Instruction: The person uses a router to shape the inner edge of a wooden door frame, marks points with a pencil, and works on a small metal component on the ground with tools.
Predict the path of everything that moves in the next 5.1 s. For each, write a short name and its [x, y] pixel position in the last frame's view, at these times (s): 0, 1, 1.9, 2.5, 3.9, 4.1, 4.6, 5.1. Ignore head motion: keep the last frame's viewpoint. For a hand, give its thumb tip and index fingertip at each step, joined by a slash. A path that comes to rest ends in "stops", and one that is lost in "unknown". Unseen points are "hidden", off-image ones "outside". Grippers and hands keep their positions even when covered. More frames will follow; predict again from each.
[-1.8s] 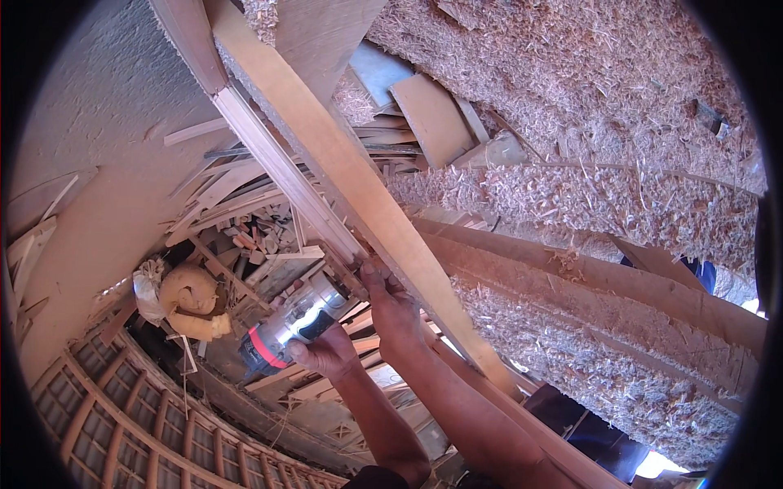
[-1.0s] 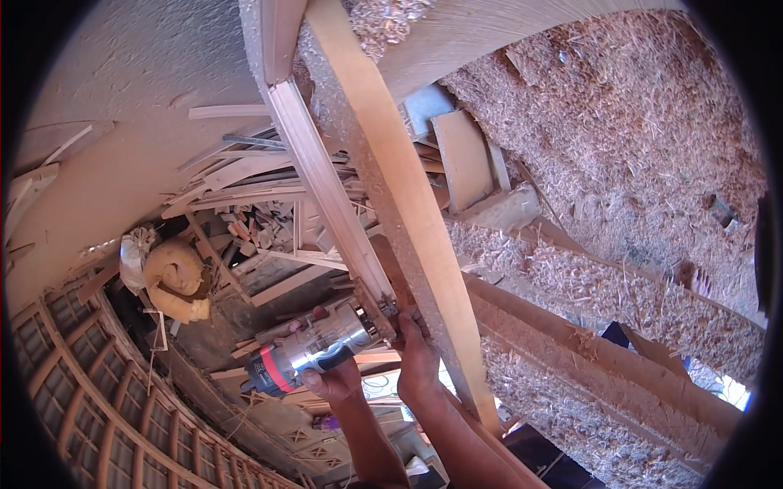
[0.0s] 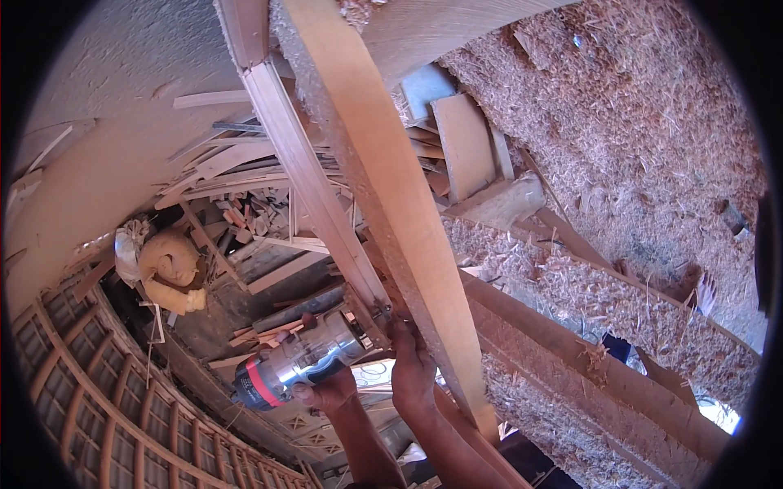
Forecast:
trim router motor with red band: [288, 368] [287, 369] [284, 369] [292, 366] outside outside hidden hidden
router base with white square plate: [354, 329] [352, 330] [356, 330] [361, 324] outside outside hidden hidden
left hand: [298, 394]/[267, 338] [302, 395]/[261, 345] [301, 395]/[270, 346] [307, 389]/[271, 341] outside/[401, 472] outside unknown
right hand: [403, 324]/[392, 319] [386, 337]/[388, 322] [404, 326]/[393, 322] [406, 321]/[397, 314] outside outside outside outside

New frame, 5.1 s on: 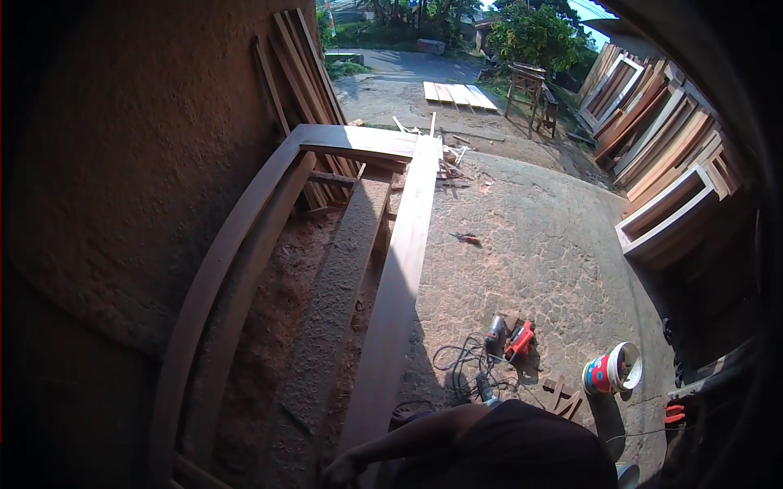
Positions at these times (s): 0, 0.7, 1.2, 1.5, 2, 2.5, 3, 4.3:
trim router motor with red band: hidden [377, 467] [421, 386] [438, 351] [450, 290] [444, 270] [434, 268] [427, 274]
router base with white square plate: hidden [366, 447] [441, 321] [496, 256] [494, 280] [494, 252] stops
left hand: [367, 448]/[340, 424] [401, 468]/[376, 434] [439, 409]/[418, 390] [450, 369]/[428, 348] [460, 296]/[443, 283] [452, 271]/[441, 262] [439, 271]/[432, 262] [431, 279]/[427, 270]
right hand: outside [378, 460]/[344, 444] [460, 325]/[427, 306] [518, 251]/[505, 229] [498, 274]/[506, 268] [491, 252]/[500, 244] [486, 265]/[489, 254] [468, 240]/[469, 236]

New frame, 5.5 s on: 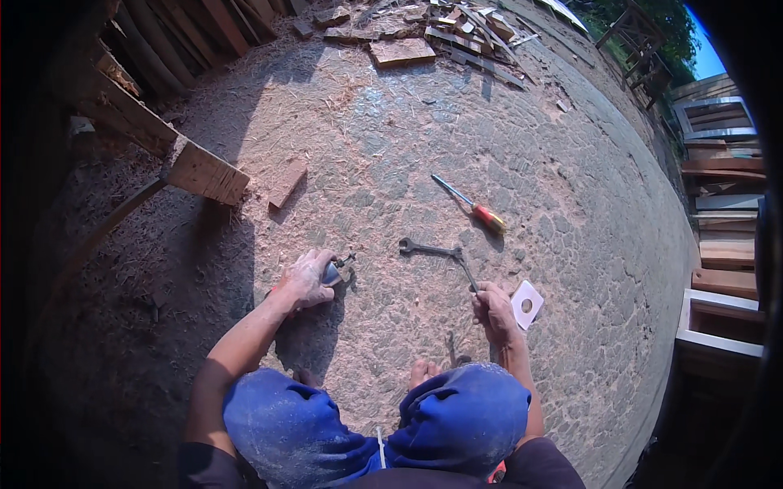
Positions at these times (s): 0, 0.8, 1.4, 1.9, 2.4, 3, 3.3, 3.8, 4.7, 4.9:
small open-end wrench: [469, 274] [353, 290] [350, 284] [351, 284] [350, 285] [358, 290] stops
large open-end wrench: [431, 249] [431, 249] [431, 249] [431, 249] [431, 249] [431, 249] [401, 264] [361, 281] stops
left hand: [329, 291]/[334, 259] [334, 288]/[335, 261] [333, 285]/[334, 261] [332, 286]/[338, 259] [333, 284]/[339, 256] [347, 278]/[330, 262] stops
right hand: [479, 289]/[473, 292] [361, 301]/[364, 296] [357, 295]/[357, 291] [358, 296]/[360, 290] [355, 296]/[358, 290] [366, 283]/[370, 274] [407, 277]/[416, 266] [373, 298]/[370, 277] [374, 295]/[376, 286] [370, 294]/[369, 283]

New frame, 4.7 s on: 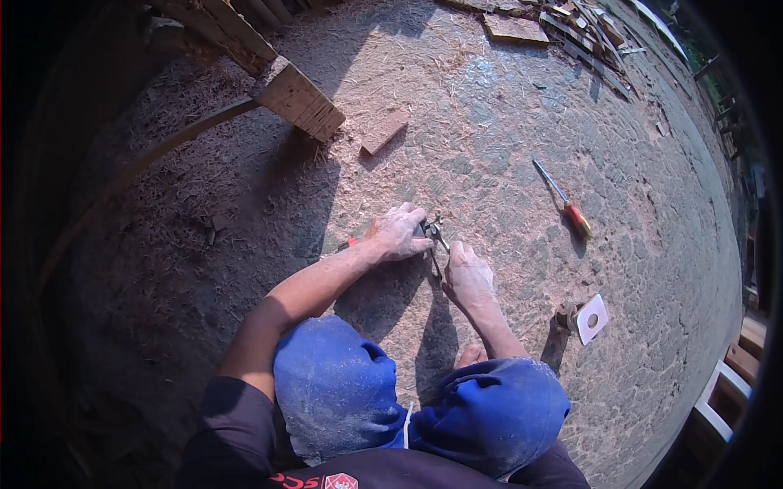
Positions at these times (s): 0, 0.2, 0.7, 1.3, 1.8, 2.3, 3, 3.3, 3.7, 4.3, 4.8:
right hand: [451, 266]/[456, 258] [447, 264]/[450, 253] [440, 271]/[441, 251] [434, 263]/[437, 237] [443, 267]/[448, 244] [441, 261]/[443, 241] [441, 261]/[444, 239] stops

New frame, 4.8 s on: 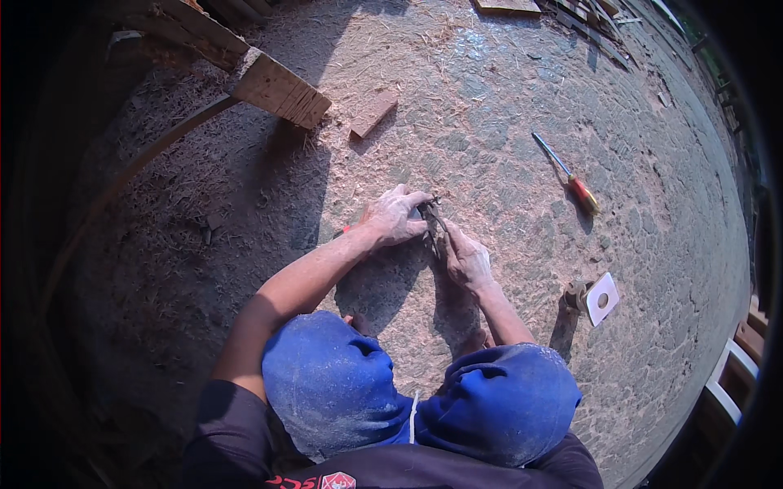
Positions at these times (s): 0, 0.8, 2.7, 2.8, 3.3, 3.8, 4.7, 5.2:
trim router motor with red band: [391, 219] [390, 219] [373, 228] stops
small open-end wrench: [432, 242] hidden [407, 179] stops
large open-end wrench: [444, 231] [442, 246] [421, 204] [419, 205] [432, 183] [450, 168] [470, 187] [449, 179]
left hand: [426, 227]/[427, 200] [415, 228]/[404, 195] [417, 227]/[419, 198] [414, 228]/[417, 196] [410, 232]/[417, 194] [412, 231]/[416, 191] [409, 227]/[415, 192] [409, 234]/[415, 193]
right hand: [447, 240]/[445, 222] [445, 261]/[449, 256] [442, 220]/[434, 206] [437, 220]/[432, 210] [439, 191]/[444, 191] [452, 179]/[446, 164] [458, 194]/[471, 190] [448, 189]/[466, 192]

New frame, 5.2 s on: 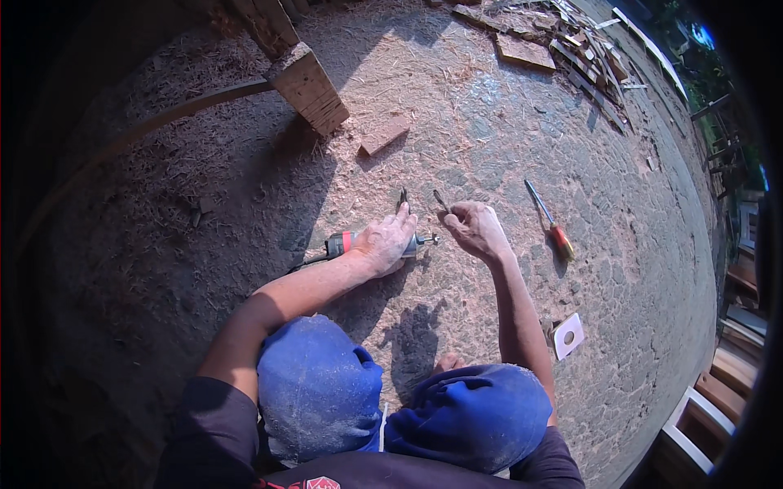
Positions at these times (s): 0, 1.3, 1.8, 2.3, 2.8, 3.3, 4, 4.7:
large open-end wrench: [447, 209] [448, 232] [443, 237] [435, 224] [439, 208] [433, 209] [415, 192] hidden
left hand: [397, 254]/[410, 217] [404, 252]/[413, 217] [406, 252]/[413, 218] [404, 255]/[413, 218] [399, 255]/[412, 218] [398, 256]/[412, 213] [404, 257]/[403, 235] [392, 264]/[407, 226]
right hand: [444, 218]/[459, 224] [441, 231]/[449, 237] [436, 236]/[446, 243] [427, 222]/[437, 229] [430, 217]/[436, 210] [425, 218]/[431, 211] [412, 173]/[408, 172] [405, 168]/[400, 178]

